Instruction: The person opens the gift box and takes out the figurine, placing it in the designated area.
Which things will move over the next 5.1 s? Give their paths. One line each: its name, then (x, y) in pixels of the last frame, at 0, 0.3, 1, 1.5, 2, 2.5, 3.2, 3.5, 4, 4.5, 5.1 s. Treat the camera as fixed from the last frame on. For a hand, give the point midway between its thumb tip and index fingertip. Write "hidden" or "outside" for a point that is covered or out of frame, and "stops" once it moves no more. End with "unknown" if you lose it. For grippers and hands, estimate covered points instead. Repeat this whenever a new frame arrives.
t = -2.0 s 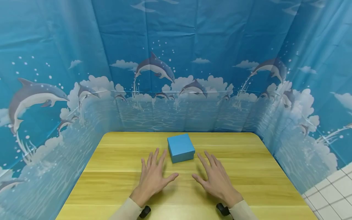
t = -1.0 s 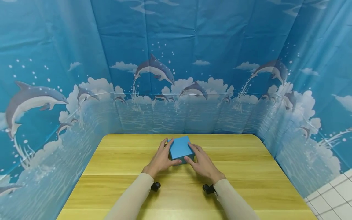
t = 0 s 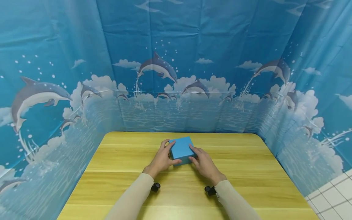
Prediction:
blue gift box base: (183, 155) (183, 156) (183, 160) (184, 164) (184, 169) (185, 175) (186, 183) stops
blue gift box lid: (182, 148) (182, 149) (182, 154) (183, 157) (184, 163) (184, 169) (186, 177) stops
left hand: (184, 150) (184, 151) (184, 157) (184, 160) (184, 165) (185, 171) (186, 180) (187, 182) (187, 182) (185, 181) (185, 179)
right hand: (195, 152) (195, 153) (195, 158) (196, 162) (197, 168) (198, 174) (200, 181) (203, 182) (201, 180) (198, 179) (198, 178)

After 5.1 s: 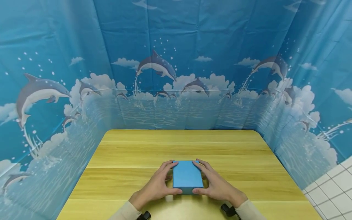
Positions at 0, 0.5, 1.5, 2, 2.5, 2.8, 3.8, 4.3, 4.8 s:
blue gift box lid: (188, 174) (188, 174) (188, 174) (188, 174) (187, 174) (187, 173) (186, 170) (183, 169) (178, 164)
left hand: (186, 175) (186, 174) (186, 175) (186, 175) (186, 175) (186, 174) (184, 172) (181, 166) (174, 159)
right hand: (198, 174) (198, 174) (198, 173) (198, 174) (197, 173) (198, 173) (198, 168) (196, 166) (193, 162)

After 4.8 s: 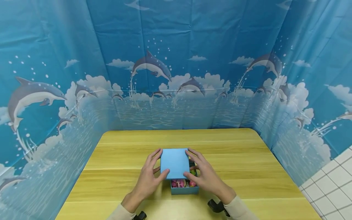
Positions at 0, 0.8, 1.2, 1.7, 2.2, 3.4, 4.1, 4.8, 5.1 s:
blue gift box lid: (175, 164) (163, 161) (159, 160) (153, 157) (148, 157) (139, 158) (140, 163) stops
left hand: (171, 159) (160, 156) (155, 154) (149, 152) (143, 151) (136, 157) (135, 168) (136, 171) (136, 171)
right hand: (189, 161) (181, 157) (177, 157) (172, 157) (166, 156) (155, 162) (154, 168) stops

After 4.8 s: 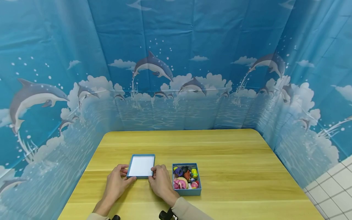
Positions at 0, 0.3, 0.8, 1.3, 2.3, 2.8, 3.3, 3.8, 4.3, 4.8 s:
left hand: (137, 172) (137, 172) (140, 170) (150, 167) (174, 171) (183, 174) stops
right hand: (155, 174) (155, 172) (155, 169) (158, 166) (177, 163) (181, 167) (182, 170) stops

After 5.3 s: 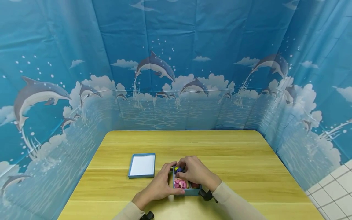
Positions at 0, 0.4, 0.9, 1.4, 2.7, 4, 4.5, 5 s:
yellow and purple figurine: (179, 170) (179, 170) (180, 168) (182, 167) (187, 163) (192, 160) (195, 159) (197, 157)
right hand: (182, 172) (182, 172) (185, 169) (188, 168) (190, 164) (193, 161) (196, 160) (199, 157)

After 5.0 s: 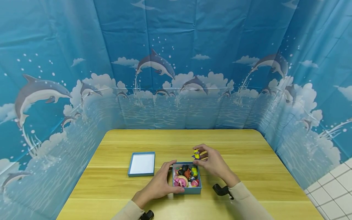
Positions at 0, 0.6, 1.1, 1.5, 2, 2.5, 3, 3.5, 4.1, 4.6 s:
yellow and purple figurine: (196, 155) (199, 154) (201, 154) (202, 154) (204, 156) (205, 157) (205, 159) stops
right hand: (198, 156) (201, 154) (204, 153) (206, 153) (208, 155) (209, 156) (209, 158) (208, 161) stops

